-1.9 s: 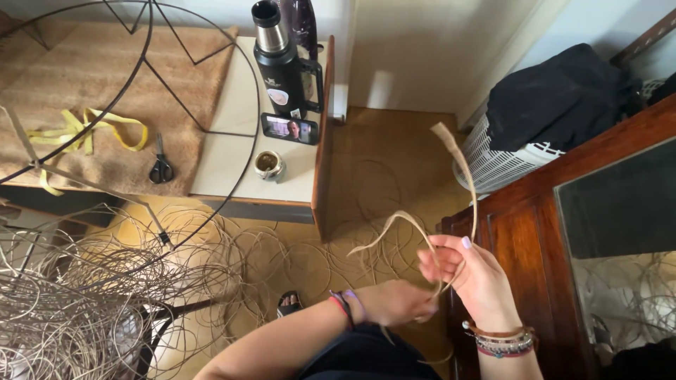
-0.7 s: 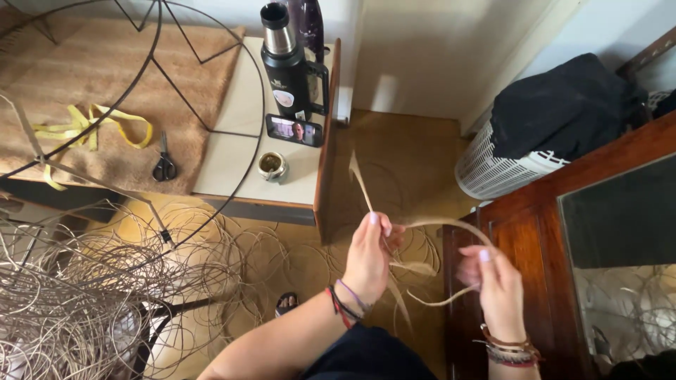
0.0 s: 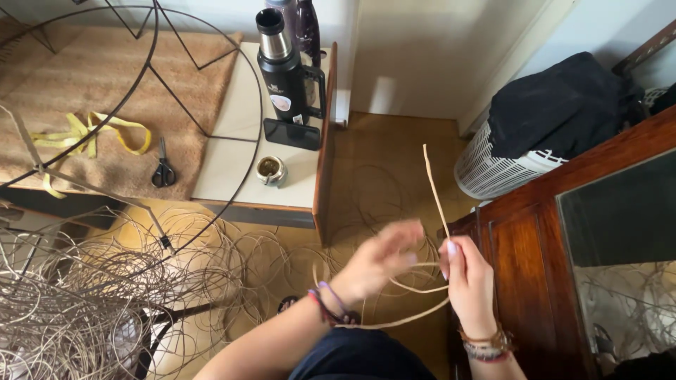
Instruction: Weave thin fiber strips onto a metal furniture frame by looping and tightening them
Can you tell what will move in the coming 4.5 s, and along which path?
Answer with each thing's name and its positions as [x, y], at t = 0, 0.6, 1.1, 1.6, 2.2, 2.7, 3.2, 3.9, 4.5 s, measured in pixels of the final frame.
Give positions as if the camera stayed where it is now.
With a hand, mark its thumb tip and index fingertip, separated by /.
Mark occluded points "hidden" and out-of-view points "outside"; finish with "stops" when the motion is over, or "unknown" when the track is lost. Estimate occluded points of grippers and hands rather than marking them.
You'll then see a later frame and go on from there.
thin tan fiber strip: [428, 290] [430, 260] [427, 261] [449, 243] [438, 239] [419, 233] [406, 226] [407, 219] [421, 211]
left hand: [414, 260]/[419, 227] [393, 218]/[413, 226] [402, 227]/[414, 238] [327, 233]/[337, 222] [276, 244]/[286, 239] [288, 257]/[304, 240] [296, 249]/[318, 235] [214, 244]/[217, 243] [279, 227]/[288, 222]
right hand: [453, 247]/[441, 254] [446, 274]/[433, 274] [442, 280]/[430, 281] [496, 258]/[482, 261] [480, 247]/[473, 246] [468, 238]/[459, 244] [442, 237]/[433, 228] [455, 222]/[448, 226] [444, 217]/[435, 215]

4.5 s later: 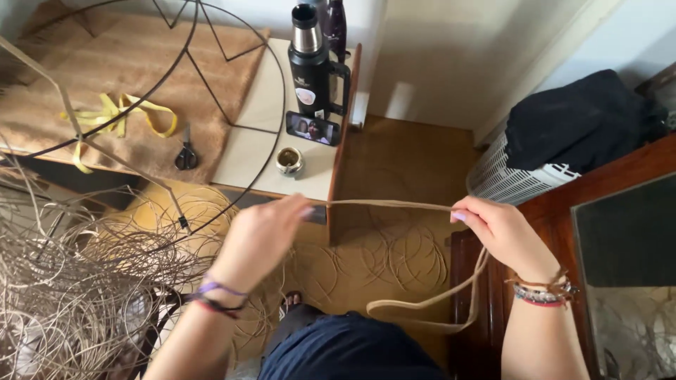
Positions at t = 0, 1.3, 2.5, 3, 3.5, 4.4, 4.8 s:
thin tan fiber strip: [438, 208] [450, 213] [395, 181] [356, 234] [372, 223] stops
left hand: [300, 212]/[309, 208] [245, 187]/[248, 201] [378, 257]/[378, 210] [311, 246]/[300, 222] [346, 225]/[345, 231] [329, 222]/[337, 223] [353, 236]/[347, 227]
right hand: [460, 216]/[452, 214] [509, 232]/[484, 213] [381, 238]/[379, 238] [407, 232]/[403, 232] [399, 236]/[390, 229] [402, 235]/[400, 245] [402, 219]/[388, 223]

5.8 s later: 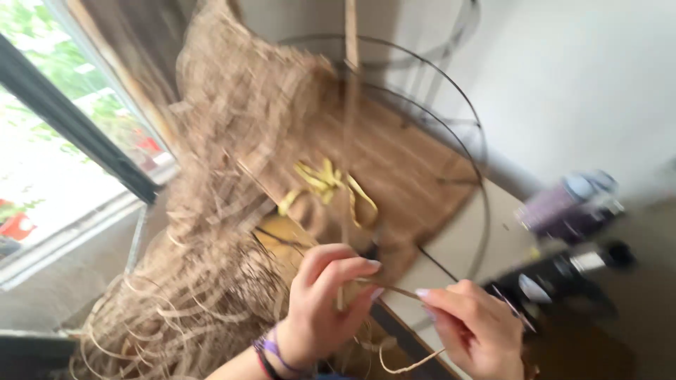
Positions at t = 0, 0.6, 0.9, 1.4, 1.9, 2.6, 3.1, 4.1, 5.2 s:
thin tan fiber strip: [393, 288] [343, 83] [334, 98] [379, 118] [357, 98] [357, 141] [348, 143] [365, 144] [350, 144]
left hand: [381, 294]/[367, 277] [356, 163]/[353, 118] [363, 118]/[356, 85] [363, 143]/[355, 136] [360, 105]/[366, 97] [352, 226]/[337, 242] [272, 238]/[256, 235] [303, 210]/[302, 224] [280, 158]/[259, 174]
right hand: [433, 307]/[422, 294] [371, 72]/[370, 65] [356, 81]/[347, 75] [382, 129]/[384, 123] [371, 158]/[373, 147] [371, 140]/[376, 137] [370, 137]/[370, 134] [387, 146]/[378, 148] [367, 151]/[361, 161]

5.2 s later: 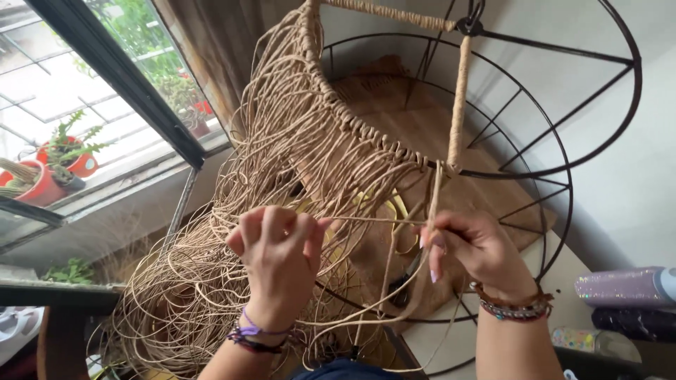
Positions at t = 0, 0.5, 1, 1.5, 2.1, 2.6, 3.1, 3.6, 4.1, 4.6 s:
thin tan fiber strip: [417, 223] [443, 226] [446, 220] [435, 224] [450, 221] [452, 219] [455, 218] [451, 216] [448, 220] [446, 221]
left hand: [335, 221]/[309, 231] [420, 236]/[415, 230] [346, 245]/[328, 212] [331, 226]/[313, 214] [312, 246]/[302, 254] [376, 241]/[379, 230] [356, 240]/[357, 245] [395, 250]/[413, 234] [389, 230]/[398, 218] [366, 231]/[379, 205]
right hand: [436, 239]/[425, 242] [462, 230]/[446, 189] [461, 232]/[451, 248] [449, 237]/[439, 211] [493, 237]/[480, 238] [470, 244]/[454, 236] [462, 239]/[444, 236] [464, 254]/[448, 243] [454, 246]/[443, 264] [445, 248]/[438, 263]

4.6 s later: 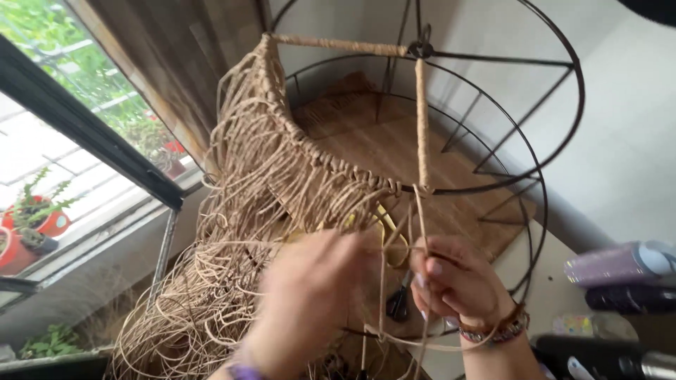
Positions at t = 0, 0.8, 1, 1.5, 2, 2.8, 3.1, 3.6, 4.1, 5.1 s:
thin tan fiber strip: [423, 237] [414, 241] [419, 231] [414, 229] [415, 239] [398, 257] [390, 254] [387, 245] [374, 274] [375, 282]
left hand: [346, 260]/[355, 231] [332, 282]/[356, 210] [271, 262]/[307, 233] [418, 301]/[438, 294] [348, 112]/[352, 176] [388, 289]/[383, 284] [348, 269]/[358, 301] [355, 276]/[357, 298] [326, 344]/[347, 348] [349, 376]/[351, 366]
right hand: [425, 264]/[422, 280] [417, 260]/[415, 277] [420, 260]/[414, 277] [418, 273]/[405, 252] [434, 258]/[420, 238] [397, 294]/[388, 303] [409, 297]/[413, 287] [404, 197]/[400, 161] [438, 272]/[425, 259] [348, 356]/[345, 314]

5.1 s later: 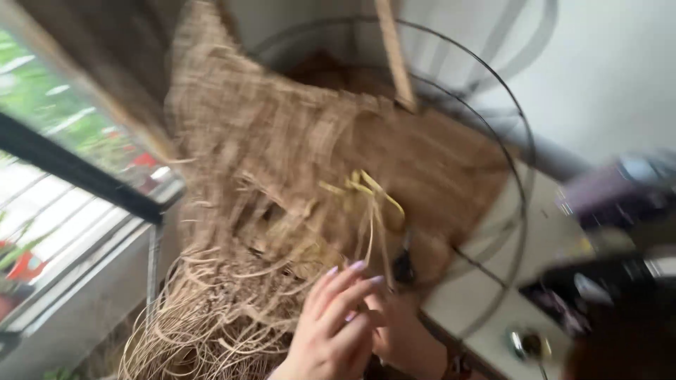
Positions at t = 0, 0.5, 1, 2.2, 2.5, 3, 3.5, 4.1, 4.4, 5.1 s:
left hand: [366, 325]/[367, 319] outside outside outside outside outside outside outside outside outside
right hand: [362, 316]/[351, 275] outside outside outside outside outside outside outside outside outside

